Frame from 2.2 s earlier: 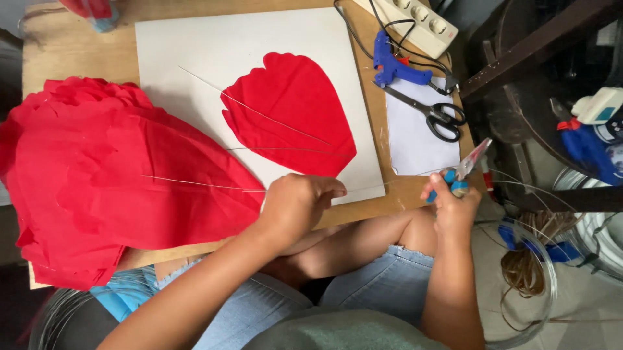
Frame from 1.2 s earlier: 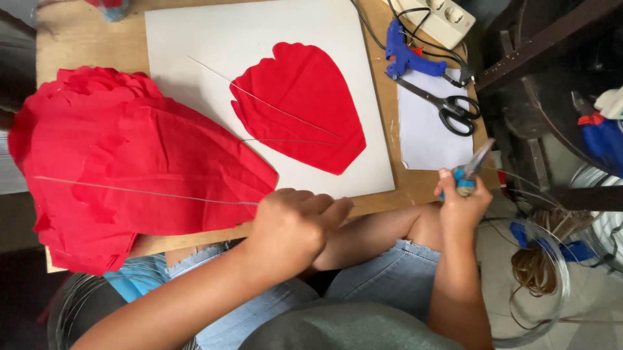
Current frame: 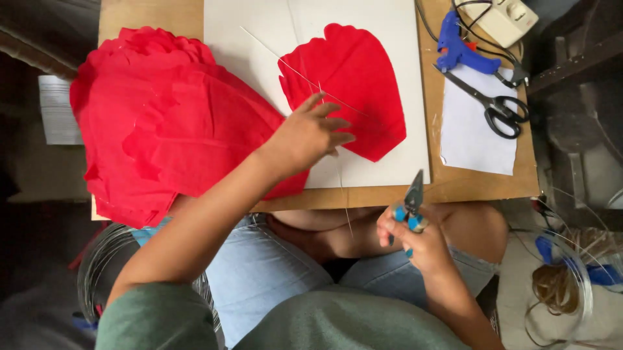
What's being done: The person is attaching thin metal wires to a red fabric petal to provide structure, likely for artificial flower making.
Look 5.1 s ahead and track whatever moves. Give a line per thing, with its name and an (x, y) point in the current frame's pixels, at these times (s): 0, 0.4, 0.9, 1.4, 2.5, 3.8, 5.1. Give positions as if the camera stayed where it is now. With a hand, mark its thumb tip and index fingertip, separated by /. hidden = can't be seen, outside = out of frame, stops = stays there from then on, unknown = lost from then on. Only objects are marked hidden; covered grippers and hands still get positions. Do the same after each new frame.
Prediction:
blue-handled pliers: (411, 209) (370, 218) (398, 239) (471, 131) (477, 127) stops
thin metal wire: (304, 63) (326, 73) stops
thin metal wire: (338, 160) (343, 174) (350, 188) (346, 203) (346, 196) (348, 200) (364, 83)
thin metal wire: (380, 153) (406, 166) (393, 177) (376, 162) (340, 170) (298, 233) (320, 144)
left hand: (333, 155)/(347, 137) (402, 200)/(416, 186) (397, 197)/(416, 174) (373, 158)/(390, 165) (333, 155)/(356, 148) (257, 195)/(280, 188) (280, 65)/(305, 65)
right hand: (382, 221)/(384, 227) (350, 242)/(346, 248) (378, 268)/(389, 252) (460, 120)/(483, 136) (358, 143)/(362, 140) (342, 202)/(353, 206) (331, 151)/(313, 148)

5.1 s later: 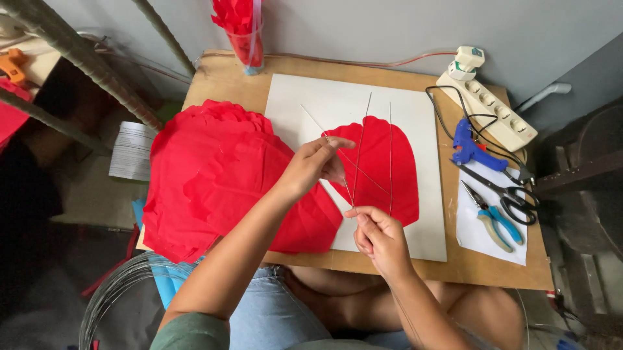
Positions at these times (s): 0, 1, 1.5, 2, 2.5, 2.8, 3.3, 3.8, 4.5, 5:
thin metal wire: (354, 209) (365, 221) (365, 224) (361, 226) (365, 218) (360, 218) (351, 226) (362, 214) (358, 216) (346, 221)
left hand: (333, 144)/(351, 146) (353, 169)/(367, 167) (340, 159)/(352, 166) (346, 157)/(348, 170) (368, 206)/(366, 175) (363, 195)/(358, 177) (341, 154)/(343, 170) (361, 190)/(357, 173) (354, 174)/(355, 166) (340, 146)/(339, 143)
right hand: (363, 216)/(347, 211) (372, 229)/(357, 227) (373, 233)/(358, 230) (367, 236)/(354, 235) (369, 228)/(356, 227) (367, 230)/(355, 229) (359, 240)/(347, 241) (366, 227)/(355, 229) (363, 232)/(351, 230) (353, 241)/(341, 243)

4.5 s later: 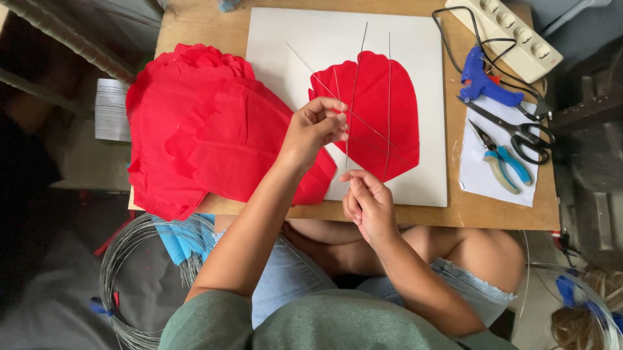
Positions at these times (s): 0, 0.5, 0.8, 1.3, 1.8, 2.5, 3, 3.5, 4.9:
thin metal wire: (349, 163) (337, 170) (333, 153) (338, 159) (340, 156) (344, 170) (334, 175) (324, 180) (331, 175)
left hand: (343, 117)/(344, 108) (326, 85)/(326, 82) (298, 45)/(298, 45) (336, 113)/(333, 99) (329, 128)/(326, 119) (330, 143)/(329, 142) (309, 124)/(311, 130) (300, 122)/(301, 125) (313, 113)/(320, 112)
right hand: (354, 180)/(342, 179) (345, 190)/(331, 193) (354, 193)/(345, 202) (349, 199)/(337, 203) (355, 178)/(340, 183) (352, 184)/(337, 186) (344, 192)/(330, 193) (334, 198)/(320, 199) (337, 187)/(320, 185)

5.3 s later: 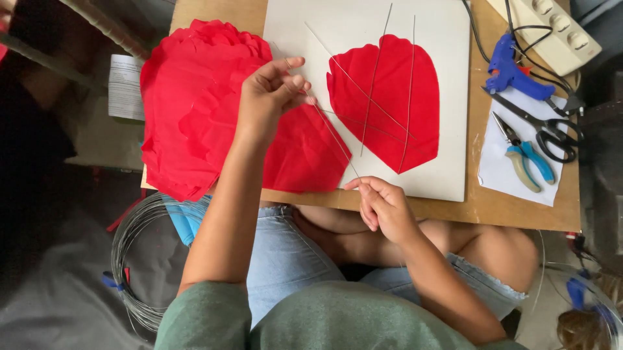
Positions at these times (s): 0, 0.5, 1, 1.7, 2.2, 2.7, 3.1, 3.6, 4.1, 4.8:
thin metal wire: (373, 80) (373, 80) (373, 80) (373, 80) (373, 80) (373, 80) (373, 80) (374, 67) (368, 78) (377, 79)
thin metal wire: (347, 158) (354, 152) (360, 151) (358, 144) (372, 149) (370, 147) (370, 147) (486, 164) (486, 162) (464, 182)
left hand: (299, 79)/(302, 63) (342, 113)/(343, 99) (359, 136)/(359, 114) (350, 109)/(350, 87) (375, 152)/(378, 113) (376, 158)/(382, 118) (373, 151)/(377, 114) (404, 85)/(400, 79) (366, 60)/(366, 58) (388, 60)/(370, 54)
right hand: (362, 185)/(345, 191) (369, 180)/(352, 180) (369, 174)/(353, 159) (377, 179)/(360, 177) (384, 177)/(364, 183) (376, 183)/(361, 192) (378, 190)/(361, 197) (484, 178)/(461, 175) (480, 177)/(459, 178) (463, 190)/(446, 190)

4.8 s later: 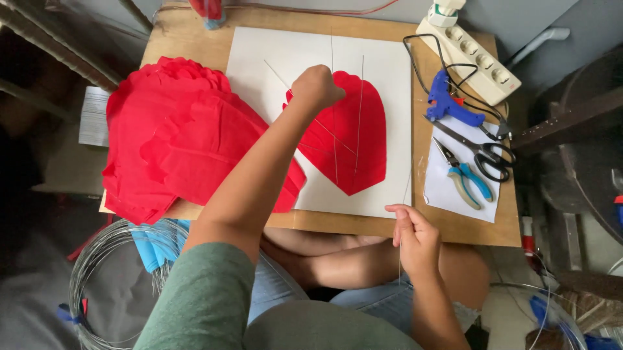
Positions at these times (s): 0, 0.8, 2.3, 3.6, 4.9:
thin metal wire: (333, 111) (321, 119) (293, 153) (293, 172) (302, 179)
thin metal wire: (403, 202) (323, 182) (300, 157) (305, 175) (312, 182)
left hand: (341, 95)/(325, 89) (311, 143)/(318, 136) (294, 137)/(297, 137) (317, 177)/(321, 170) (317, 171)/(323, 164)
right hand: (402, 209)/(389, 210) (330, 217)/(318, 218) (339, 261)/(349, 278) (285, 102)/(270, 91) (304, 114)/(287, 117)

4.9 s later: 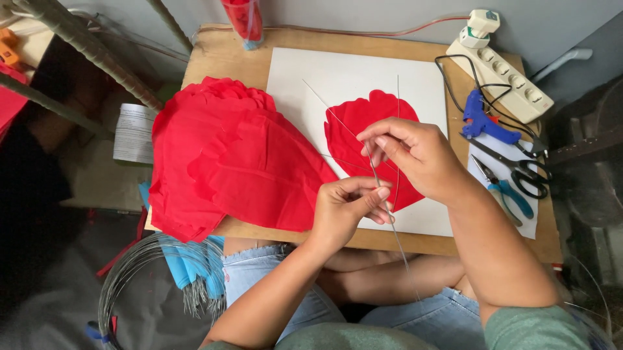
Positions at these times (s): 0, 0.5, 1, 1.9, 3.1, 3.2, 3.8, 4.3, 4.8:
thin metal wire: (384, 202) (384, 202) (387, 205) (395, 211) (446, 192) (445, 192) (444, 193) (441, 195) (438, 196)
thin metal wire: (385, 204) (385, 204) (388, 207) (396, 212) (447, 197) (446, 197) (444, 198) (442, 200) (439, 201)
left hand: (387, 192)/(390, 186) (387, 194)/(390, 188) (390, 197)/(393, 192) (399, 205)/(401, 196) (447, 167)/(456, 150) (445, 166)/(453, 151) (445, 167)/(452, 153) (443, 168)/(452, 153) (440, 167)/(446, 147)
right hand: (379, 138)/(362, 141) (386, 134)/(364, 134) (384, 136)/(364, 142) (383, 162)/(375, 156) (433, 114)/(441, 90) (431, 118)/(438, 93) (431, 117)/(437, 93) (436, 112)/(439, 98) (450, 99)/(444, 82)

